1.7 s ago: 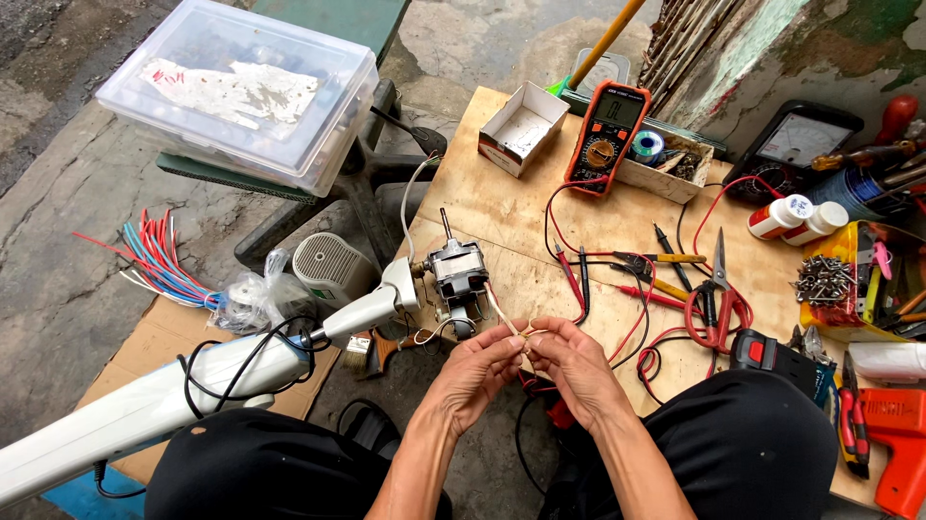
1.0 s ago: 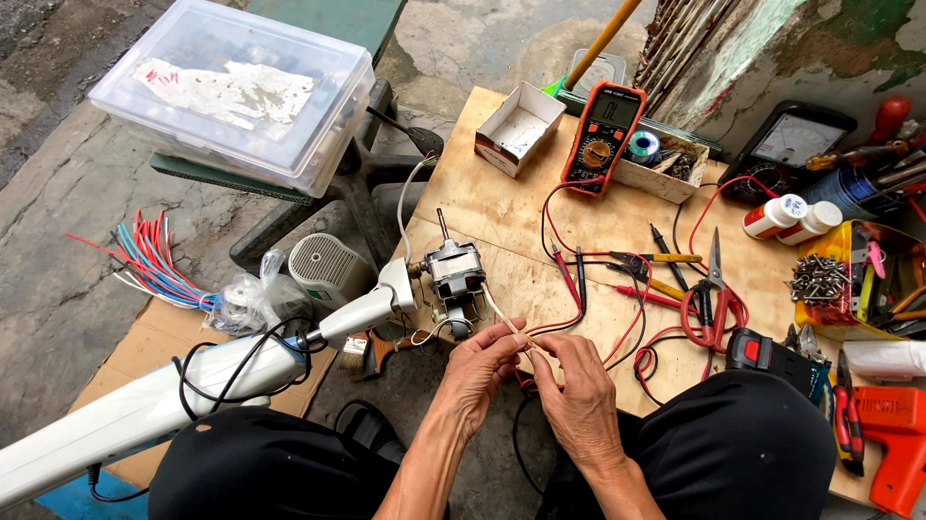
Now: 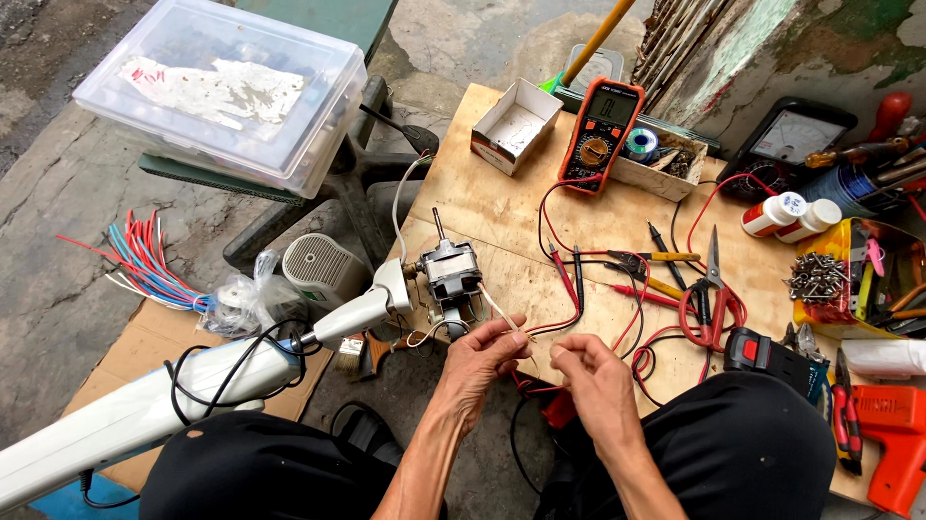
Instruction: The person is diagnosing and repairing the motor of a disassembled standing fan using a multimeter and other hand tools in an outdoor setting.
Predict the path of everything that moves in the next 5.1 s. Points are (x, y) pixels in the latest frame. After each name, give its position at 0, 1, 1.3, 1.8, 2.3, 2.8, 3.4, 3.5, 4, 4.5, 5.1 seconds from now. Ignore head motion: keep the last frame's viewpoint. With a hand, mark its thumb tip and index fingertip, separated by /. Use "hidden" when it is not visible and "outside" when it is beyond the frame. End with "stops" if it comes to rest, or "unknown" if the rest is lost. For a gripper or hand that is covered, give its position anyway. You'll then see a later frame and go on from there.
thin motor lead wires in white sleeve: (508, 321) (507, 323) (508, 321) (508, 322) (507, 322) (504, 324) (500, 325) (500, 325) (497, 328) stops
left hand: (526, 334)/(526, 319) (526, 340)/(533, 326) (527, 340)/(532, 322) (528, 338)/(534, 325) (526, 339)/(533, 325) (517, 341)/(531, 322) (513, 345)/(527, 320) (512, 346)/(527, 320) (506, 349)/(521, 322) (501, 346)/(506, 348) (505, 344)/(502, 360)
right hand: (553, 350)/(551, 350) (532, 347)/(535, 342) (537, 347)/(532, 359) (542, 352)/(545, 342) (536, 346)/(535, 351) (552, 340)/(545, 340) (530, 343)/(527, 334) (528, 343)/(525, 333) (523, 343)/(522, 331) stops

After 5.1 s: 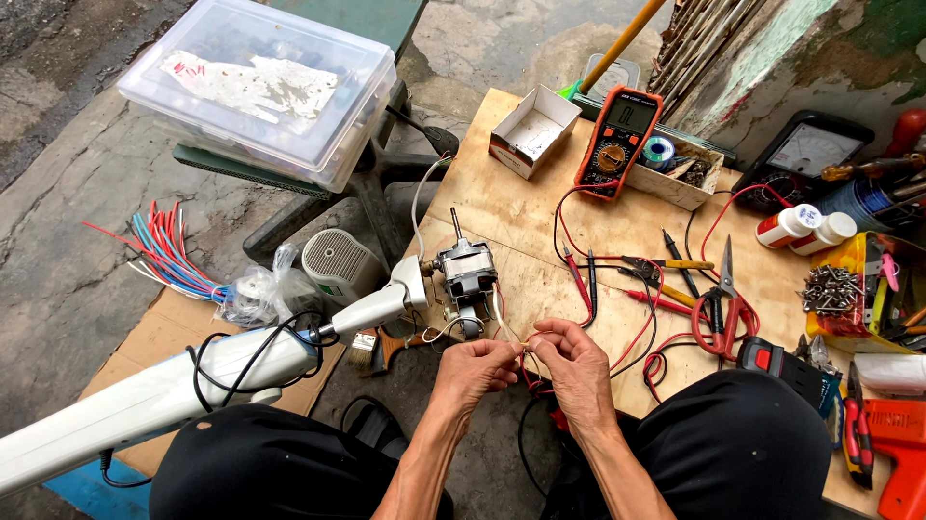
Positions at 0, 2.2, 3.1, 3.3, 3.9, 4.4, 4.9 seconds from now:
thin motor lead wires in white sleeve: (509, 329) (492, 323) (490, 317) (490, 320) (500, 318) stops
left hand: (522, 342)/(519, 357) (492, 332)/(505, 338) (487, 321)/(495, 328) (492, 324)/(497, 330) (512, 332)/(515, 332) (520, 332)/(525, 341) (520, 330)/(525, 342)
right hand: (532, 340)/(534, 327) (675, 456)/(668, 450) (510, 341)/(500, 324) (505, 341)/(503, 327) (520, 337)/(522, 337) (541, 347)/(541, 351) (530, 345)/(533, 339)

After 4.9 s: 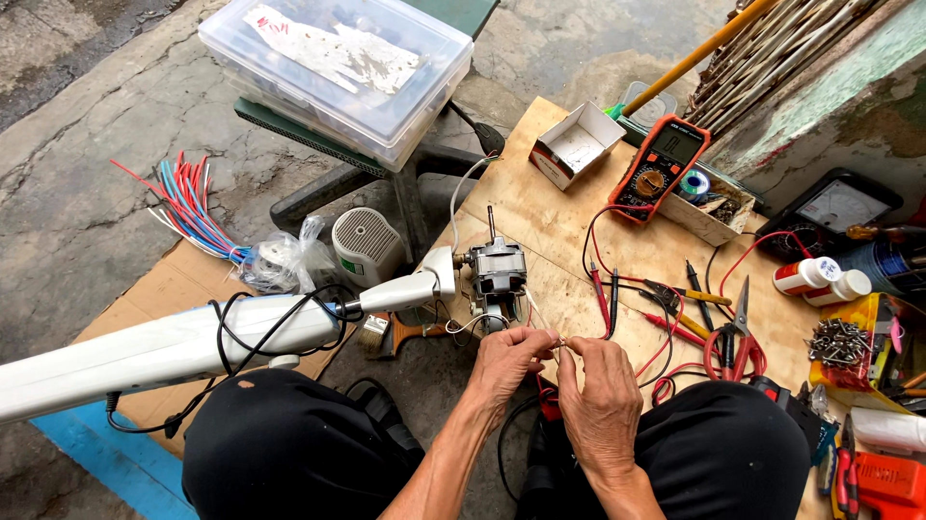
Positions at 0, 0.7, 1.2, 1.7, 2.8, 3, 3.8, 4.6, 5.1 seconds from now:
right hand: (565, 350)/(570, 344) (571, 355)/(571, 350) (565, 348)/(567, 346) (578, 362)/(575, 358) (559, 356)/(560, 355) (553, 363)/(547, 363) (557, 339)/(542, 345) (567, 339)/(559, 334) (555, 345)/(557, 341)

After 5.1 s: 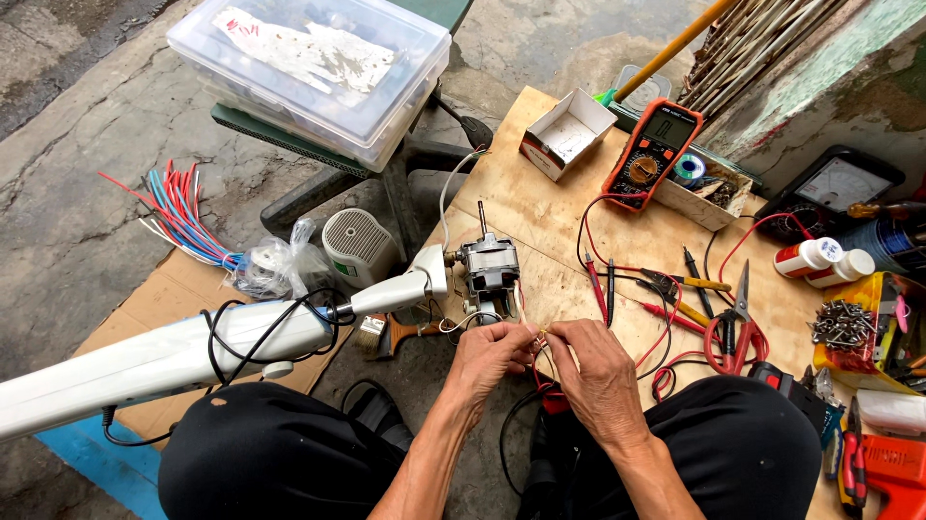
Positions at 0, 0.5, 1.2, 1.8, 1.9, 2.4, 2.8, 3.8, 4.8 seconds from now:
left hand: (535, 327)/(538, 345) (540, 326)/(538, 346) (543, 326)/(541, 345) (551, 329)/(546, 349) stops
right hand: (548, 338)/(551, 334) (559, 345)/(562, 326) (565, 339)/(557, 339) (558, 344)/(558, 350) (560, 348)/(559, 350) (563, 352)/(565, 345) stops

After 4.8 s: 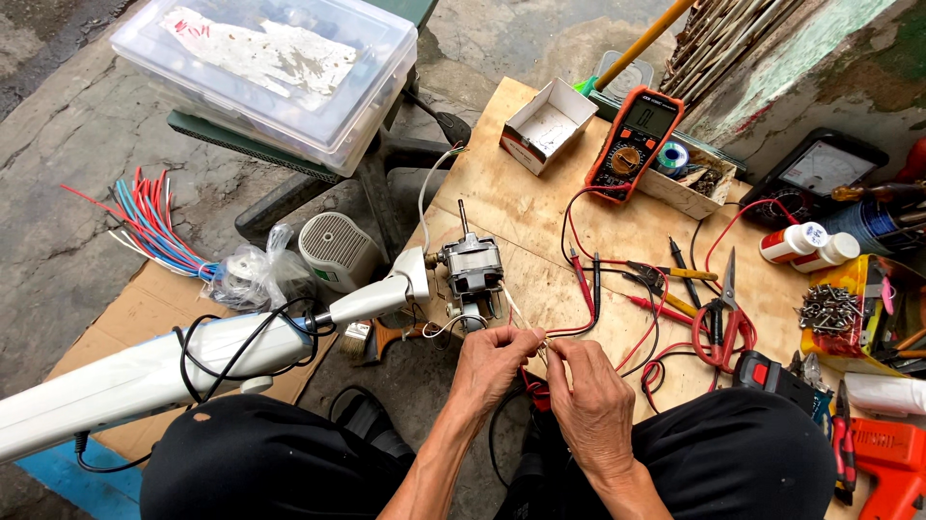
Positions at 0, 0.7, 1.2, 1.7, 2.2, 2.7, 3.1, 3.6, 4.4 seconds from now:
thin motor lead wires in white sleeve: (521, 319) (519, 316) (519, 313) (521, 317) (517, 321) (514, 321) (506, 312) (497, 313) (509, 309)
red multimeter probe: (582, 279) (582, 279) (582, 301) (559, 306) (572, 314) (570, 299) (559, 293) (554, 304) (569, 312)
black multimeter probe: (596, 282) (596, 282) (593, 303) (571, 311) (584, 321) (550, 308) (540, 302) (530, 307) (547, 307)
left hand: (542, 329)/(538, 356) (531, 323)/(537, 338) (527, 325)/(531, 324) (526, 331)/(533, 336) (522, 337)/(527, 331) (514, 335)/(518, 326) (506, 327)/(511, 326) (507, 340)/(505, 322) (508, 331)/(514, 317)
right hand: (553, 351)/(553, 345) (636, 287)/(636, 278) (584, 328)/(589, 325) (553, 318)/(572, 315) (555, 334)/(554, 336) (529, 328)/(537, 337) (519, 320)/(528, 334) (507, 323)/(520, 343) (526, 320)/(528, 333)

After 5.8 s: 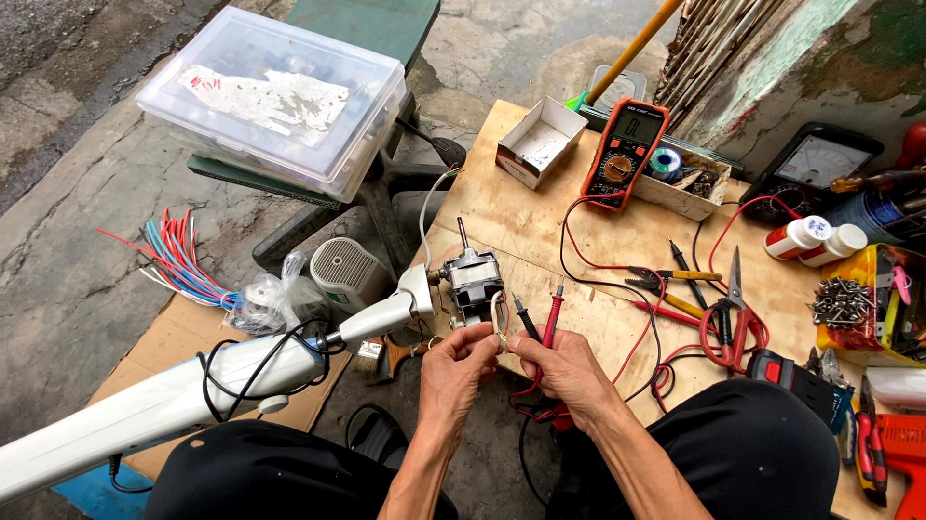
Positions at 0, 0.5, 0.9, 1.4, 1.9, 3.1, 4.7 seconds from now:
red multimeter probe: (553, 321) (555, 321) (574, 344) (557, 386) (553, 385) (609, 389) hidden
black multimeter probe: (528, 324) (530, 323) (552, 342) (531, 384) (530, 385) (544, 399) hidden
left hand: (495, 337)/(494, 327) (500, 344)/(497, 328) (507, 341)/(503, 329) (511, 345)/(507, 336) (512, 344)/(509, 337) (526, 357)/(506, 323) (324, 321)/(335, 294)
right hand: (509, 339)/(519, 355) (513, 337)/(531, 369) (545, 356)/(529, 342) (528, 389)/(516, 398) (524, 385)/(515, 400) (590, 377)/(595, 346) unknown

